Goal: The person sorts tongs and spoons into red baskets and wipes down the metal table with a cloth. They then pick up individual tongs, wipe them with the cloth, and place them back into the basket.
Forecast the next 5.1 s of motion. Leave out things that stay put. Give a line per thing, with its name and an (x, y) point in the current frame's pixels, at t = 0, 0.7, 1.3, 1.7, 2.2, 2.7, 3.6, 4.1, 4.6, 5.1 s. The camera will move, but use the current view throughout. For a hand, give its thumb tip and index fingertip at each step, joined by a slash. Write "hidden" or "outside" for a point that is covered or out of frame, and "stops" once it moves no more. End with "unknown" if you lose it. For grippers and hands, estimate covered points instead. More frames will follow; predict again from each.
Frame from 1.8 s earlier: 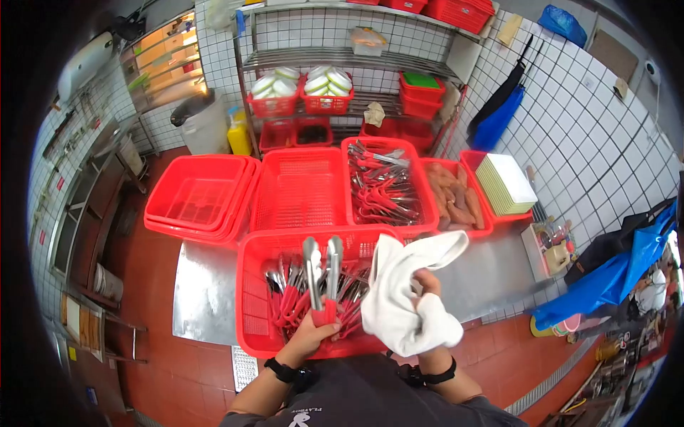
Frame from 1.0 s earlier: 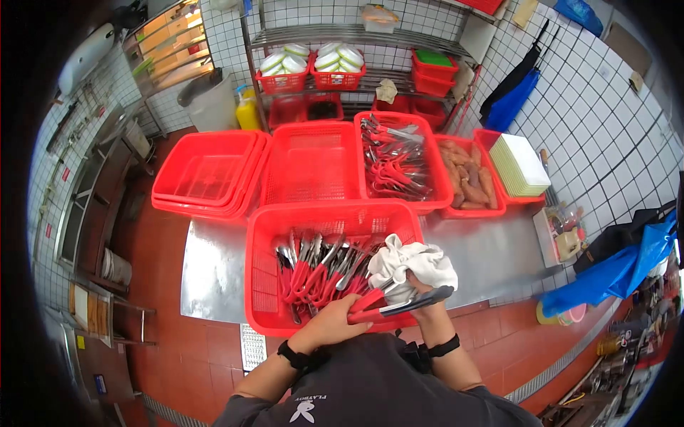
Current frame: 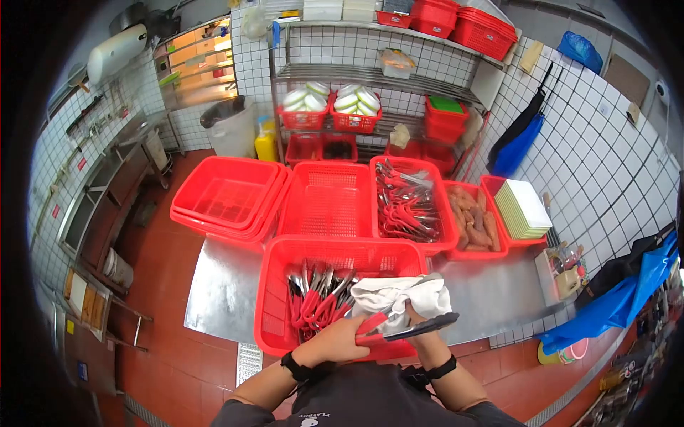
white cloth: (402, 298) (414, 312) (430, 312) (443, 303) (474, 322) (461, 324) stops
red-handled metal tongs: (404, 326) (381, 296) (393, 313) (378, 316) (360, 319) hidden hidden hidden hidden hidden
left hand: (363, 351)/(365, 327) (363, 342)/(354, 321) (374, 349)/(364, 332) (354, 343)/(344, 325) (340, 340)/(329, 318) (340, 323)/(332, 308) (419, 234)/(406, 225) (410, 225)/(414, 204) (412, 221)/(409, 210) (416, 214)/(400, 200)
right hand: (403, 299)/(410, 287) (398, 316)/(400, 296) (423, 311)/(418, 299) (450, 295)/(445, 287) (470, 311)/(471, 311) (446, 326)/(454, 324) stops

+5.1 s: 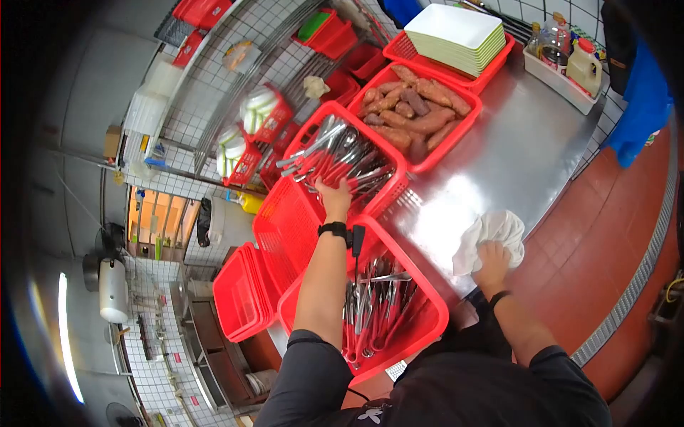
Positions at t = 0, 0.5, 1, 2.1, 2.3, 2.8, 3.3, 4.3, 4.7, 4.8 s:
white cloth: (489, 238) (487, 238) (485, 240) (331, 317) (335, 304) (371, 274) (319, 344) (340, 335) (347, 317) (358, 304)
red-handled tongs with scalloped tips: hidden (332, 156) (250, 179) (359, 323) (362, 320) (296, 343) (321, 337) (373, 346) (361, 345) (359, 347)
left hand: (342, 179)/(320, 181) (346, 175)/(327, 167) (263, 212)/(241, 201) (357, 353)/(348, 342) (359, 353)/(352, 341) (319, 373)/(308, 361) (362, 353)/(351, 332) (370, 374)/(367, 358) (361, 376)/(353, 358) (358, 378)/(351, 360)
right hand: (474, 257)/(480, 249) (471, 256)/(477, 248) (470, 257)/(476, 249) (351, 348)/(342, 312) (348, 319)/(351, 315) (409, 247)/(356, 236) (354, 330)/(336, 318) (373, 319)/(367, 295) (381, 290)/(379, 261) (390, 265)/(395, 236)

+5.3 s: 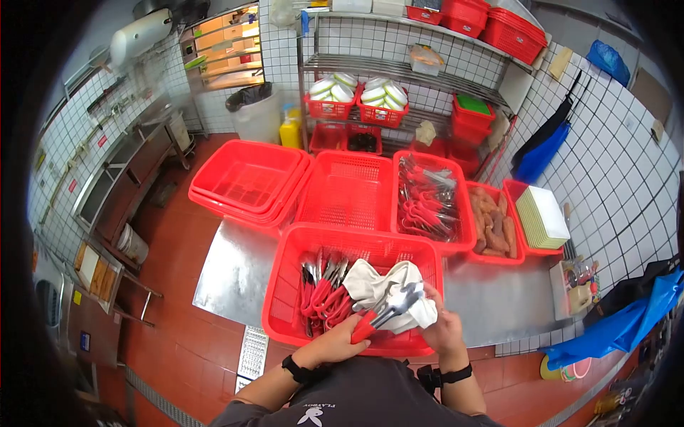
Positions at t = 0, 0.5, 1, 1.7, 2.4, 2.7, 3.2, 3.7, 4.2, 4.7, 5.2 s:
white cloth: (387, 290) (392, 295) (402, 299) (396, 298) (397, 300) (426, 303) (384, 305) (389, 305) (402, 303) (401, 305) (503, 304)
red-handled tongs with scalloped tips: (387, 312) (395, 315) (386, 316) (391, 313) (401, 319) (386, 327) (417, 326) (402, 325) (409, 339) (410, 335) (364, 321)
left hand: (369, 343)/(366, 322) (369, 342)/(363, 326) (362, 341)/(359, 323) (367, 343)/(366, 325) (370, 346)/(368, 328) (358, 355)/(360, 336) (385, 362)/(390, 348) (376, 358)/(380, 337) (375, 363)/(376, 346) (375, 355)/(377, 336) (333, 342)/(328, 327)
right hand: (441, 304)/(425, 281) (396, 325)/(403, 292) (412, 308)/(425, 293) (412, 304)/(415, 290) (416, 310)/(421, 292) (476, 302)/(473, 293) (410, 331)/(405, 304) (417, 339)/(415, 309) (431, 305)/(437, 293) (414, 315)/(421, 301) (550, 318)/(556, 315)

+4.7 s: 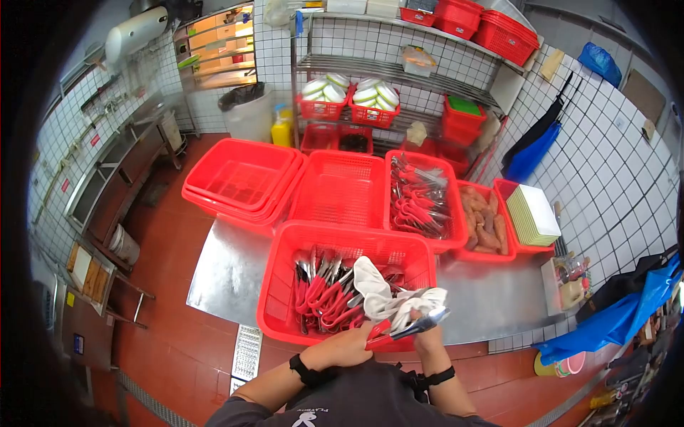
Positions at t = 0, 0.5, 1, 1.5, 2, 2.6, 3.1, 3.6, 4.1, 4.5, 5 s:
white cloth: (395, 300) (497, 298) (468, 322) (466, 322) (469, 320) (469, 320) (465, 306) (450, 278) (408, 297) (406, 300) (407, 312)
red-handled tongs with scalloped tips: (406, 329) (359, 317) hidden hidden hidden hidden hidden hidden hidden hidden hidden
long red-handled metal tongs: hidden hidden hidden hidden (425, 196) (368, 199) (286, 274) (386, 278) (402, 308) (391, 294) (404, 311)
left hand: (371, 350)/(373, 331) (329, 338)/(323, 324) (347, 325)/(351, 296) (420, 231)/(430, 213) (411, 212)/(416, 205) (346, 212)/(337, 209) (322, 312)/(324, 303) (367, 322)/(372, 308) (375, 331)/(375, 313) (363, 321)/(359, 306) (369, 335)/(369, 320)
right hand: (409, 310)/(415, 296) (543, 311)/(549, 308) (448, 326)/(467, 318) (447, 328)/(461, 320) (449, 325)/(464, 317) (448, 325)/(469, 317) (471, 309)/(474, 303) (439, 299)/(434, 280) (420, 308)/(412, 287) (421, 312)/(409, 286) (408, 313)/(414, 300)

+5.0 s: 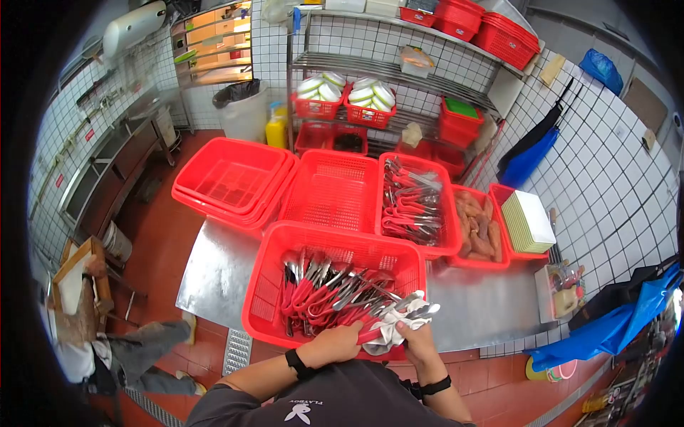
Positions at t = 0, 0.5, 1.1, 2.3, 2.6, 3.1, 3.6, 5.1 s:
white cloth: (395, 322) (414, 322) (416, 320) (433, 317) (417, 323) (425, 323) (397, 316) (466, 323)
long red-handled metal tongs: (393, 320) (382, 322) (382, 320) (375, 321) (401, 340) (391, 343) (387, 333) hidden
left hand: (357, 344)/(357, 329) (346, 344)/(348, 325) (349, 341)/(350, 323) (349, 350)/(350, 331) (368, 365)/(370, 349) (354, 362)/(359, 344) (356, 360)/(359, 341) (326, 332)/(319, 314)
right hand: (396, 323)/(403, 310) (407, 321)/(415, 309) (409, 318)/(417, 308) (439, 318)/(445, 302) (414, 322)/(424, 307) (420, 317)/(434, 308) (376, 325)/(379, 314) (447, 325)/(462, 320)

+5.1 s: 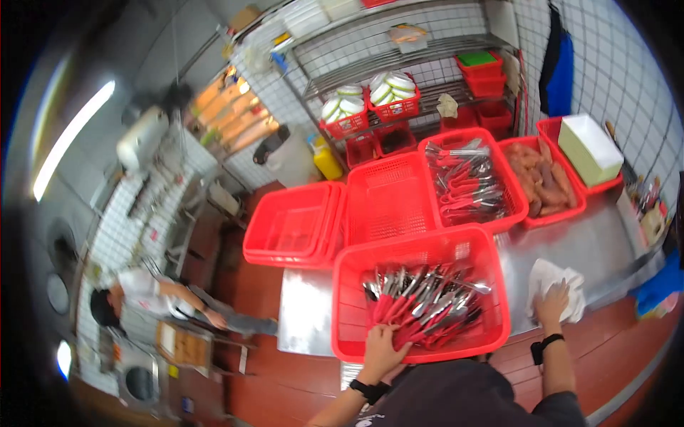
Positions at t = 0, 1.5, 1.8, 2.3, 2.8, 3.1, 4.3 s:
white cloth: (557, 288) (559, 288) (555, 288) (554, 289) (543, 301) (535, 257) (503, 288)
long red-handled metal tongs: hidden (464, 190) (422, 236) (455, 255) (349, 298) (315, 312) (406, 307)
left hand: (408, 342)/(397, 326) (436, 202)/(429, 193) (404, 248)/(396, 249) (427, 275)/(433, 276) (361, 339)/(351, 322) (363, 347)/(349, 339) (411, 355)/(413, 336)
right hand: (538, 297)/(552, 287) (533, 303)/(545, 295) (531, 303)/(547, 291) (526, 307)/(547, 292) (522, 326)/(540, 311) (558, 259)/(545, 248) (504, 296)/(501, 275)

